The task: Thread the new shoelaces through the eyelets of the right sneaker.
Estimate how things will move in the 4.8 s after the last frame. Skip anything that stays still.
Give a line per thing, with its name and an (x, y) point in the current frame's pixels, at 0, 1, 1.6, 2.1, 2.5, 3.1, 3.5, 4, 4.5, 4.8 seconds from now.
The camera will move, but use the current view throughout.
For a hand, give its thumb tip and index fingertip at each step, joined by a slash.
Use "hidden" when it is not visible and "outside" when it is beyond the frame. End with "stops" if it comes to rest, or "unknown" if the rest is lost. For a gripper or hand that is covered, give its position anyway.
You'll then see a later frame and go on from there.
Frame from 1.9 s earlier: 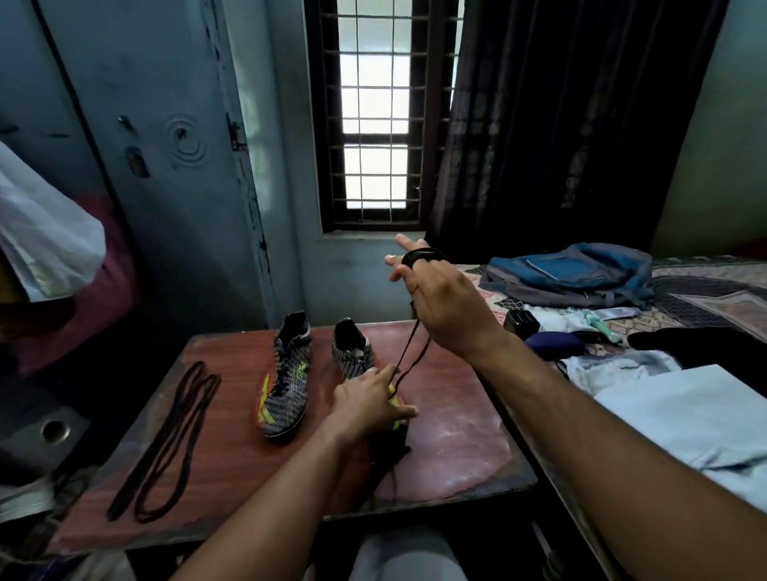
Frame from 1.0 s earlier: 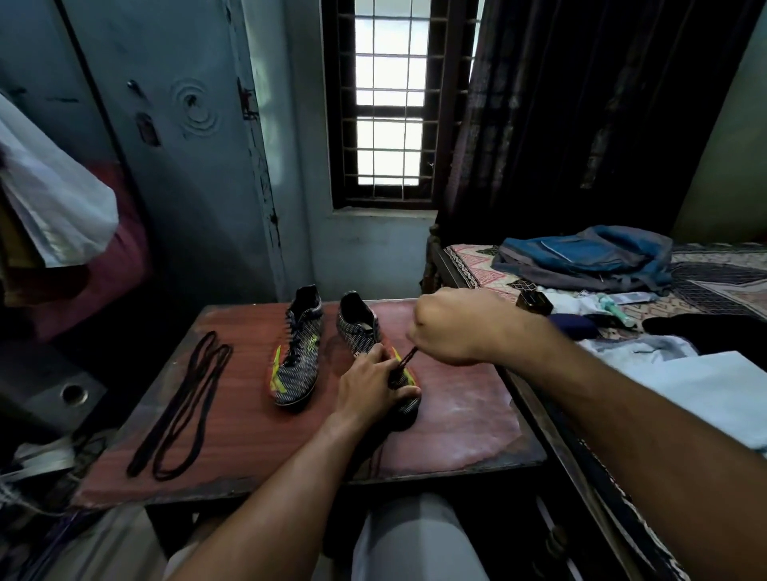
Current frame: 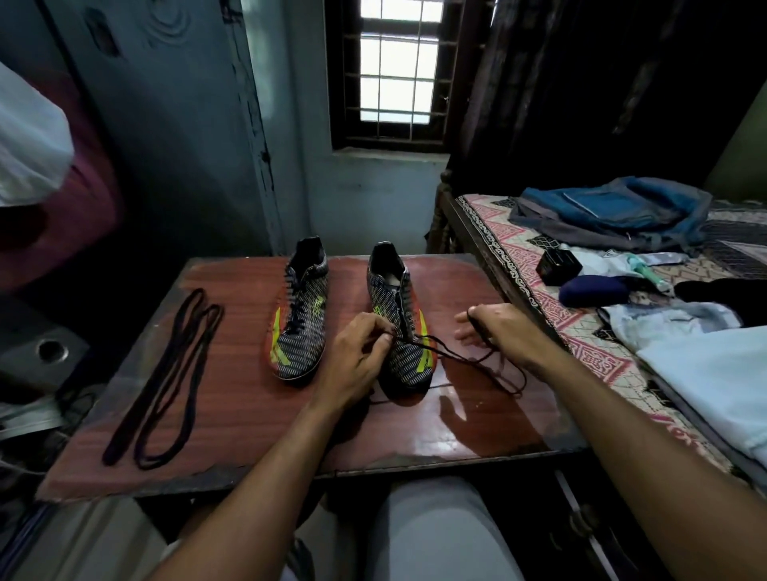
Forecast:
black-and-white patterned sneaker with neon accents: (399, 321) (413, 331) (413, 331) (402, 326) stops
black shoelace: (461, 357) (437, 348) (407, 330) (435, 356) (431, 358) (434, 366) (434, 365) (429, 372) (403, 345) (391, 340)
left hand: (387, 333)/(391, 333) (410, 324)/(410, 316) (346, 354)/(351, 349) (400, 331)/(403, 319) (400, 336)/(400, 315) (399, 338)/(399, 320) (401, 340)/(402, 326) (403, 335)/(400, 333) (344, 297)/(346, 290) (371, 334)/(360, 328)
right hand: (464, 309)/(455, 328) (443, 291)/(431, 283) (453, 308)/(441, 297) (436, 313)/(436, 307) (437, 311)/(430, 311) (416, 333)/(423, 329) (414, 336)/(421, 333) (407, 335)/(416, 334) (398, 345)/(411, 337) (400, 344)/(411, 336)

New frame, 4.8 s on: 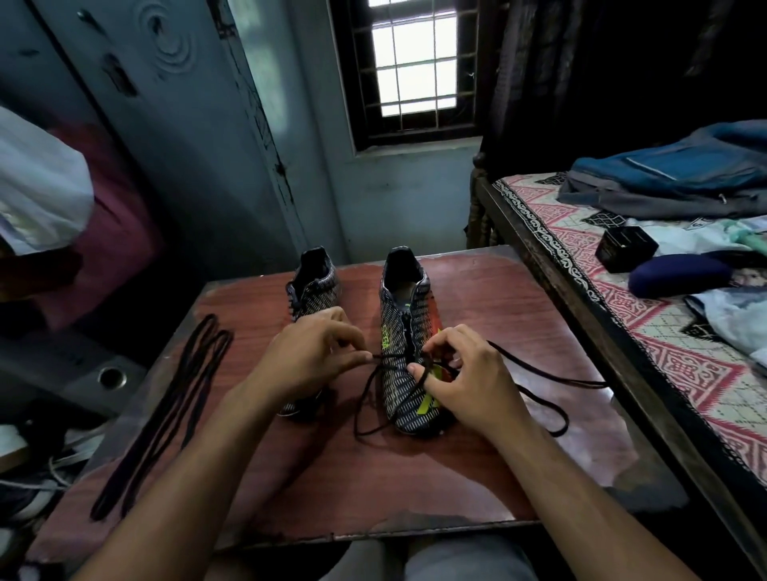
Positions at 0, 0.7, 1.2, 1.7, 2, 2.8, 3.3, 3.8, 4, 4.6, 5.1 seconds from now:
left hand: (376, 357)/(365, 350) (342, 328)/(334, 329) (373, 312)/(374, 315) (397, 318)/(392, 318) (408, 304)/(405, 299) (399, 302)/(404, 282) (404, 366)/(404, 357) (397, 371)/(400, 364) (393, 381)/(394, 372) (401, 385)/(400, 360) (408, 361)/(406, 352)
right hand: (410, 368)/(426, 355) (411, 368)/(415, 353) (423, 356)/(420, 353) (415, 370)/(403, 362) (417, 365)/(407, 358) (426, 368)/(422, 365) (419, 367)/(409, 354) (416, 365)/(413, 365) (421, 366)/(416, 365) (411, 360)/(417, 376) (415, 354)/(419, 364)

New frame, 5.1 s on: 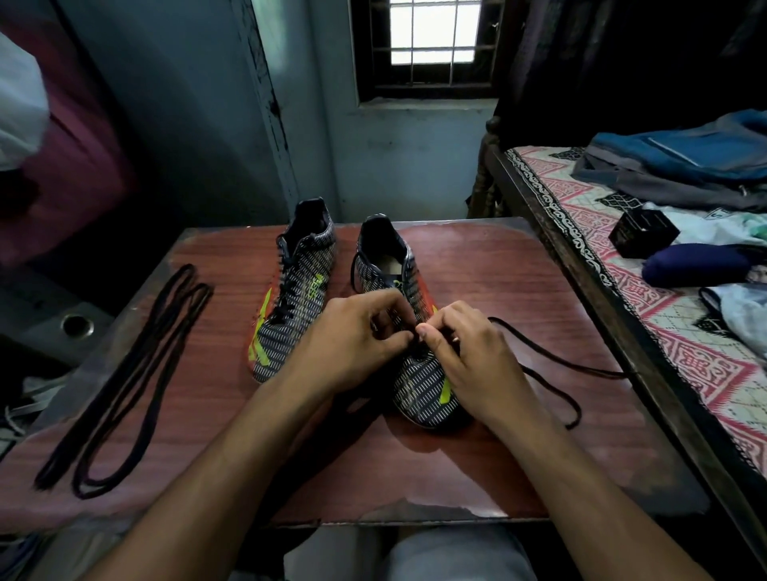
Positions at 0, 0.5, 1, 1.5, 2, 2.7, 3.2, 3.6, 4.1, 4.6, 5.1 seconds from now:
black shoelace: (417, 340) (419, 340) (425, 338) (415, 335) (419, 341) (440, 350) (444, 319) (268, 278) (257, 305) (365, 325) (449, 374)
left hand: (414, 335)/(412, 324) (422, 321)/(413, 291) (420, 333)/(412, 335) (407, 329)/(406, 332) (403, 331)/(409, 333) (408, 350)/(402, 324) (416, 353)/(401, 320) (413, 352)/(393, 324) (320, 326)/(249, 256) (242, 339)/(256, 306) (334, 371)/(356, 328)
right hand: (422, 327)/(425, 339) (423, 326)/(441, 342) (436, 320)/(435, 340) (426, 338)/(417, 330) (435, 340)/(418, 336) (444, 358)/(464, 378) (449, 285)/(461, 330) (263, 162)/(250, 195) (256, 232)/(247, 241) (434, 325)/(425, 303) (515, 334)/(503, 345)

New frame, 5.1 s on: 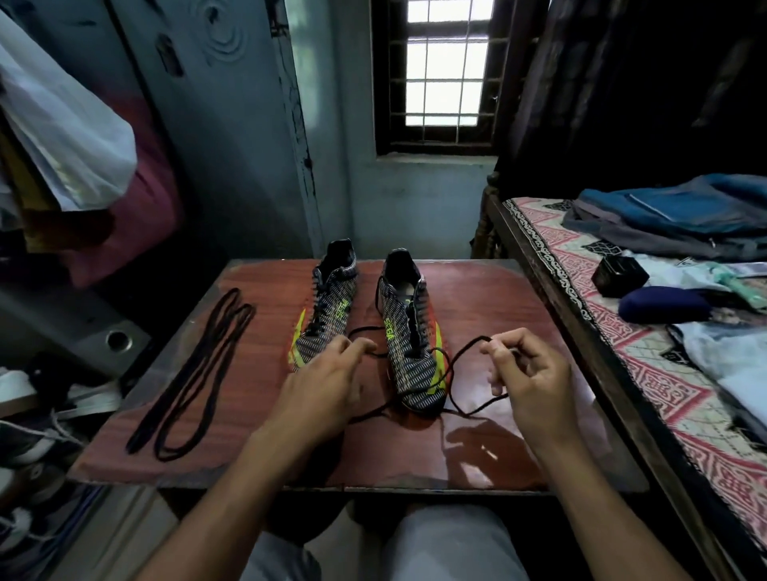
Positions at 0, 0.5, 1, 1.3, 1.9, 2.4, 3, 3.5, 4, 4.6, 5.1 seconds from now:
black shoelace: (446, 375) (440, 374) (445, 370) (443, 381) (440, 387) (440, 392) (426, 387) (424, 390) (392, 359) (394, 357) (406, 362)
left hand: (357, 373)/(375, 340) (373, 399)/(370, 395) (376, 344)/(381, 339) (383, 344)/(382, 341) (390, 340)/(390, 338) (392, 346)/(384, 340) (389, 352)/(387, 338) (387, 355)/(395, 347) (385, 353)/(387, 341) stops
right hand: (493, 343)/(486, 352) (478, 346)/(472, 349) (530, 368)/(522, 373) (505, 373)/(496, 394) (439, 343)/(430, 342) (408, 352)/(404, 349) (399, 353)/(397, 350) (403, 357)/(399, 354) (398, 355)/(398, 356) (395, 355)/(398, 357) (411, 338)/(410, 342)

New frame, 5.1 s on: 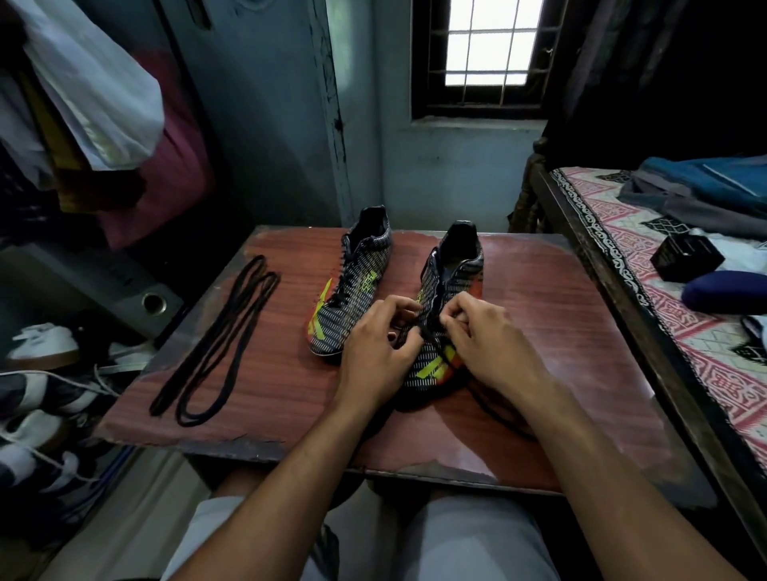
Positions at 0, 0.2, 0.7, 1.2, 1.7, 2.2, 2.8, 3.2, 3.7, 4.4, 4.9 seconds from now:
black shoelace: (437, 341) (460, 362) (467, 341) (471, 308) (485, 331) (457, 326) (452, 324) (458, 323) (456, 326) (441, 326) (436, 324)
left hand: (417, 330)/(418, 311) (416, 330)/(417, 313) (418, 332)/(418, 316) (419, 331)/(421, 316) (421, 330)/(436, 321) (415, 327)/(419, 331) (407, 309)/(417, 330) (435, 326)/(440, 304) (447, 328)/(441, 318) (425, 324)/(437, 305) (432, 314)/(423, 321)
right hand: (444, 315)/(442, 320) (479, 301)/(479, 309) (534, 285)/(533, 290) (529, 281)/(521, 289) (540, 294)/(558, 292) (468, 333)/(470, 334) (472, 331)/(467, 333) (459, 335)/(462, 323) (451, 337)/(462, 325) (448, 337)/(459, 332) (442, 337)/(454, 331)

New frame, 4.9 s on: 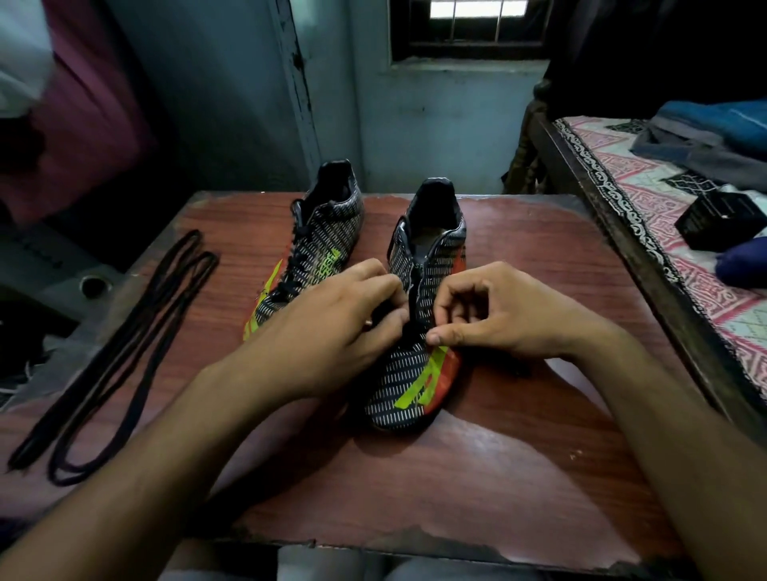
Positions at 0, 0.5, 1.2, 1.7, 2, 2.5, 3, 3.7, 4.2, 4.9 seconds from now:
black shoelace: (418, 325) (416, 324) (428, 306) (426, 306) (419, 316) (402, 321) (416, 325) (401, 326) (396, 330) (417, 323)
left hand: (412, 313)/(400, 321) (412, 314)/(397, 321) (385, 313)/(409, 308) (375, 322)/(420, 305) (384, 318)/(404, 279) (366, 318)/(401, 277) (378, 320)/(400, 280) (365, 322)/(375, 307) (374, 326)/(389, 309) (413, 332)/(408, 325)
right hand: (427, 342)/(443, 331) (423, 336)/(440, 331) (459, 300)/(488, 292) (455, 290)/(436, 293) (449, 289)/(454, 302) (408, 325)/(413, 311) (450, 270)/(448, 274) (399, 316)/(401, 313) (400, 327)/(405, 328) (405, 316)/(403, 321)

